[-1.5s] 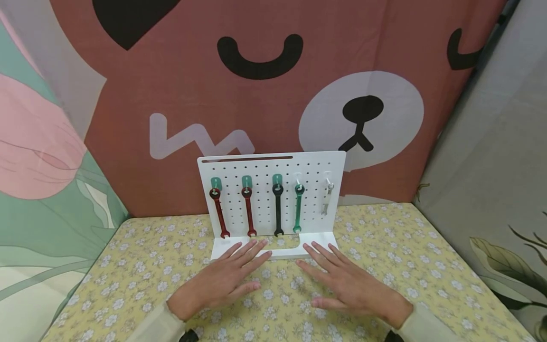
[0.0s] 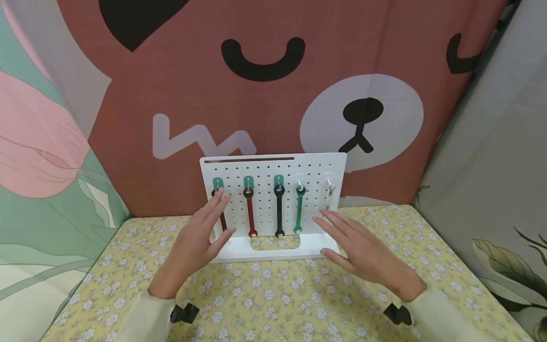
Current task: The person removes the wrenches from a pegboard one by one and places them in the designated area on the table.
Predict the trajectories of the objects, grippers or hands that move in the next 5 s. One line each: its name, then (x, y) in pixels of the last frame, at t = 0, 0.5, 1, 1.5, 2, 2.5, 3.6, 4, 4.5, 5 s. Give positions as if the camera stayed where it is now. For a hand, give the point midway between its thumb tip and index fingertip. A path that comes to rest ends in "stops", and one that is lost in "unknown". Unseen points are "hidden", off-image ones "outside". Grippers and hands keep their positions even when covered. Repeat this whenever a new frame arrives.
small silver wrench: (328, 200) (328, 200) (328, 200) (328, 200) (328, 200) (327, 200) (332, 206) (335, 208) (335, 208) (345, 207)
left hand: (234, 214) (213, 176) (211, 166) (207, 159) stops
right hand: (320, 236) (324, 218) (333, 208) (335, 201) (335, 197) (333, 198) (333, 211) (337, 212) (337, 211) (346, 211)

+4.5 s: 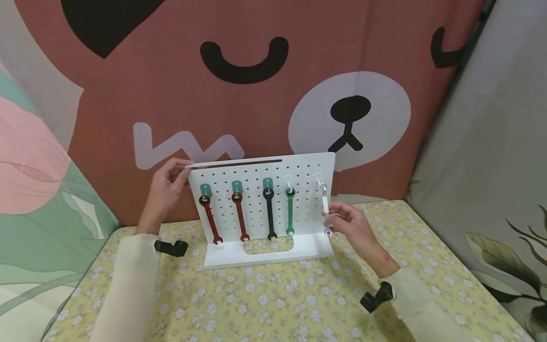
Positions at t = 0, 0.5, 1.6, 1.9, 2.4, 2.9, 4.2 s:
small silver wrench: (326, 209) (335, 207) (339, 230) (336, 239) (334, 244) (334, 245) hidden
right hand: (328, 212) (336, 211) (342, 229) (340, 239) (337, 245) (336, 244) (290, 213)

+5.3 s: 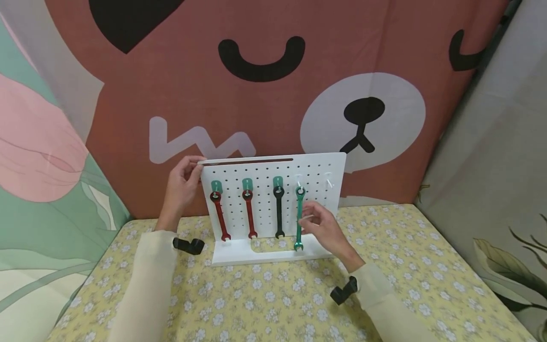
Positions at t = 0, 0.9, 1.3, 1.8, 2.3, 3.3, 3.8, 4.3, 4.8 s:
teal wrench: (299, 219) (302, 220) (308, 224) (325, 241) (339, 247) (355, 247) (355, 247) (353, 247) (354, 252)
right hand: (301, 214) (303, 212) (309, 216) (325, 231) (337, 237) (354, 237) (353, 238) (352, 237) (336, 226)

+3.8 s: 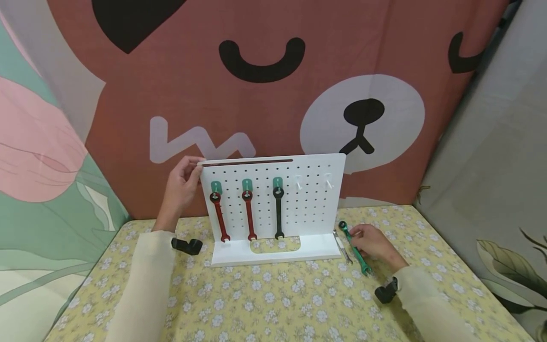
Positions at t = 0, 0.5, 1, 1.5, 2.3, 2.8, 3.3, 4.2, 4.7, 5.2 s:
black wrench: (279, 213) (279, 213) (279, 213) (279, 213) (279, 213) (276, 219) (280, 222) (279, 226) (286, 227) (306, 239)
right hand: (353, 239) (352, 238) (335, 227) (307, 221) (284, 214) (279, 218) (280, 219) (281, 211) (287, 211) (306, 222)

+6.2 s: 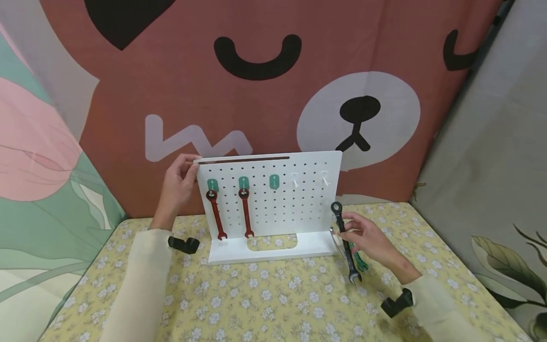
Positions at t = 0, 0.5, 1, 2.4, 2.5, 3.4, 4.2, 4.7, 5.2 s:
black wrench: (345, 242) (358, 243) (367, 245) (366, 245) (367, 246) hidden (366, 247) stops
right hand: (342, 224) (353, 225) (360, 231) (360, 235) (361, 235) (327, 223) (275, 226) (255, 223) (247, 223)

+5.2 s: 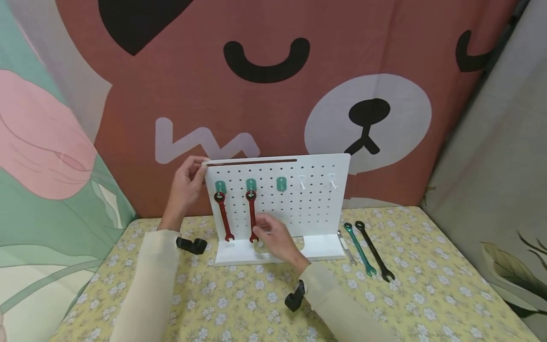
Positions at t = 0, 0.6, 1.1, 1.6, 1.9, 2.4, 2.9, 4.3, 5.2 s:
red wrench: (253, 217) (254, 222) (254, 225) (257, 223) (264, 224) (291, 234) (328, 243) (386, 246) (386, 248)
right hand: (254, 224) (255, 230) (254, 228) (257, 226) (265, 226) (292, 238) (328, 246) (388, 246) (390, 248)

